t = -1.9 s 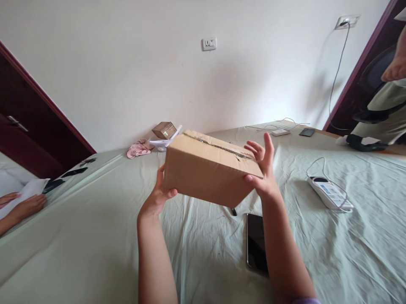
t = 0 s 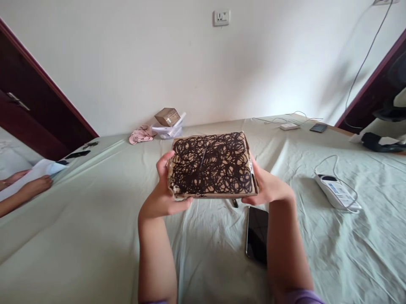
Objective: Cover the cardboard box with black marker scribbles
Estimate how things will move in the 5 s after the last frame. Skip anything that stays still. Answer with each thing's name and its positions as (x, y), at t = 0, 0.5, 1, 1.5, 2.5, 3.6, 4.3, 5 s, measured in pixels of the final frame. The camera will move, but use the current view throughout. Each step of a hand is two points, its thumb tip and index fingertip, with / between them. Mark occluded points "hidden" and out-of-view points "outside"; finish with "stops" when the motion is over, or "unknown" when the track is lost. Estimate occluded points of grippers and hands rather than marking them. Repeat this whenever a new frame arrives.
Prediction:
cardboard box with black scribbles: (213, 165) (221, 165) (214, 160) (195, 161) (190, 161) (217, 186) (212, 187) (213, 186)
black marker: (235, 203) (235, 203) (235, 203) (235, 203) (222, 183) (258, 163) (252, 161) (246, 162)
left hand: (196, 199)/(173, 150) (196, 179)/(184, 144) (193, 187)/(177, 139) (193, 177)/(158, 138) (189, 176)/(157, 140) (206, 205)/(200, 160) (201, 202)/(194, 165) (202, 202)/(196, 165)
right hand: (239, 206)/(230, 143) (236, 198)/(242, 136) (233, 190)/(234, 138) (226, 188)/(231, 184) (228, 185)/(224, 175) (234, 158)/(229, 164) (235, 159)/(239, 164) (232, 159)/(235, 165)

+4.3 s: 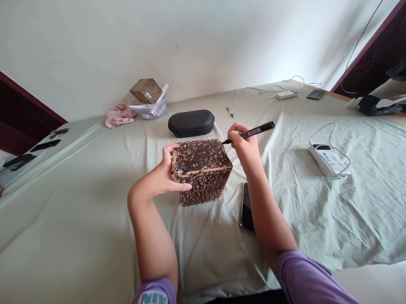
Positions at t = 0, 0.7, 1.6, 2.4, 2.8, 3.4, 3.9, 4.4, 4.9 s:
cardboard box with black scribbles: (201, 171) (202, 170) (202, 169) (187, 167) (187, 167) (187, 167) (187, 167) (187, 164) (190, 165)
black marker: (252, 133) (244, 135) (246, 135) (219, 157) (205, 158) (227, 151) (227, 149) (233, 141) (224, 167)
black marker cap: hidden hidden hidden (215, 155) (187, 149) (184, 147) (196, 149) (225, 131) hidden
left hand: (192, 186)/(181, 146) (194, 186)/(183, 145) (193, 186)/(183, 147) (174, 162)/(154, 137) (184, 148)/(182, 141) (173, 142)/(176, 145) (190, 142)/(193, 146) (177, 170)/(162, 136) (183, 170)/(175, 145)
right hand: (228, 135)/(233, 140) (225, 135)/(229, 142) (227, 134)/(230, 143) (220, 159)/(216, 153) (196, 154)/(192, 150) (218, 143)/(217, 144) (205, 140)/(208, 143) (232, 137)/(226, 134) (233, 167)/(230, 158)

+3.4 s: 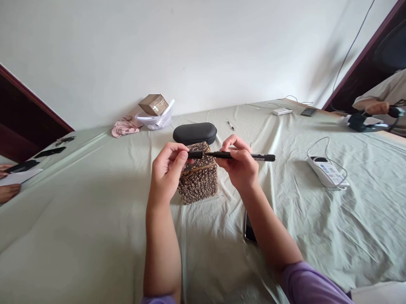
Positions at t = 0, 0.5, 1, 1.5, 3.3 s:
black marker: (241, 156) (236, 156) (237, 151) (227, 176) hidden
black marker cap: (195, 155) (206, 157) (229, 142) hidden hidden
black smartphone with pale edges: (251, 225) (251, 225) (251, 225) (251, 225) (226, 233)
left hand: (187, 150)/(188, 152) (202, 150)/(202, 154) (184, 177)/(171, 145) (189, 178)/(182, 154) unknown
right hand: (228, 151)/(226, 152) (215, 149)/(217, 152) (235, 147)/(229, 145) (237, 176)/(233, 168) (239, 217)/(214, 202)

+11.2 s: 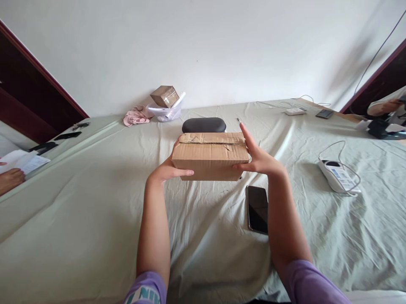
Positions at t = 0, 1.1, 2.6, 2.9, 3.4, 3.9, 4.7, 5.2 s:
cardboard box with black scribbles: (211, 156) (195, 149) (212, 149) (201, 158) (202, 161) (201, 162) (192, 161) (187, 162)
black marker: (236, 175) (236, 175) (236, 175) (236, 175) (229, 161) (232, 160) (231, 187) (217, 175)
black marker cap: hidden hidden hidden (228, 163) (226, 152) (225, 152) (225, 166) (225, 166)
left hand: (196, 172)/(191, 146) (186, 140)/(145, 139) (201, 180)/(172, 120) (194, 167)/(175, 128) (196, 165)/(181, 135) (192, 156)/(177, 136) (176, 146)/(173, 145) (172, 145)/(174, 146)
right hand: (231, 169)/(239, 122) (190, 178)/(181, 171) (217, 177)/(211, 160) (229, 169)/(233, 158) (230, 155)/(229, 160) (226, 156)/(227, 158) (226, 157)/(226, 151) (212, 164)/(215, 166)

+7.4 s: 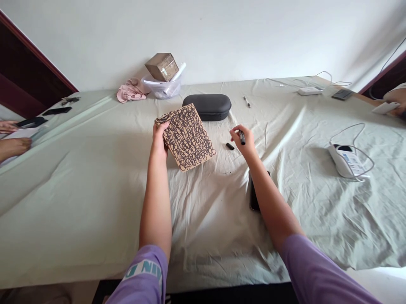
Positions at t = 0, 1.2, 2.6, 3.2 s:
cardboard box with black scribbles: (187, 138) (226, 151) (226, 151) (228, 147)
black marker: (241, 137) (257, 129) (251, 133) hidden
black marker cap: (230, 146) (230, 118) (214, 123) hidden
left hand: (168, 122)/(165, 119) (209, 136)/(197, 113) (210, 118)/(207, 118) (217, 161)/(204, 116)
right hand: (229, 133)/(231, 134) (234, 128)/(240, 118) (233, 122)/(234, 127) (254, 119)/(246, 128)

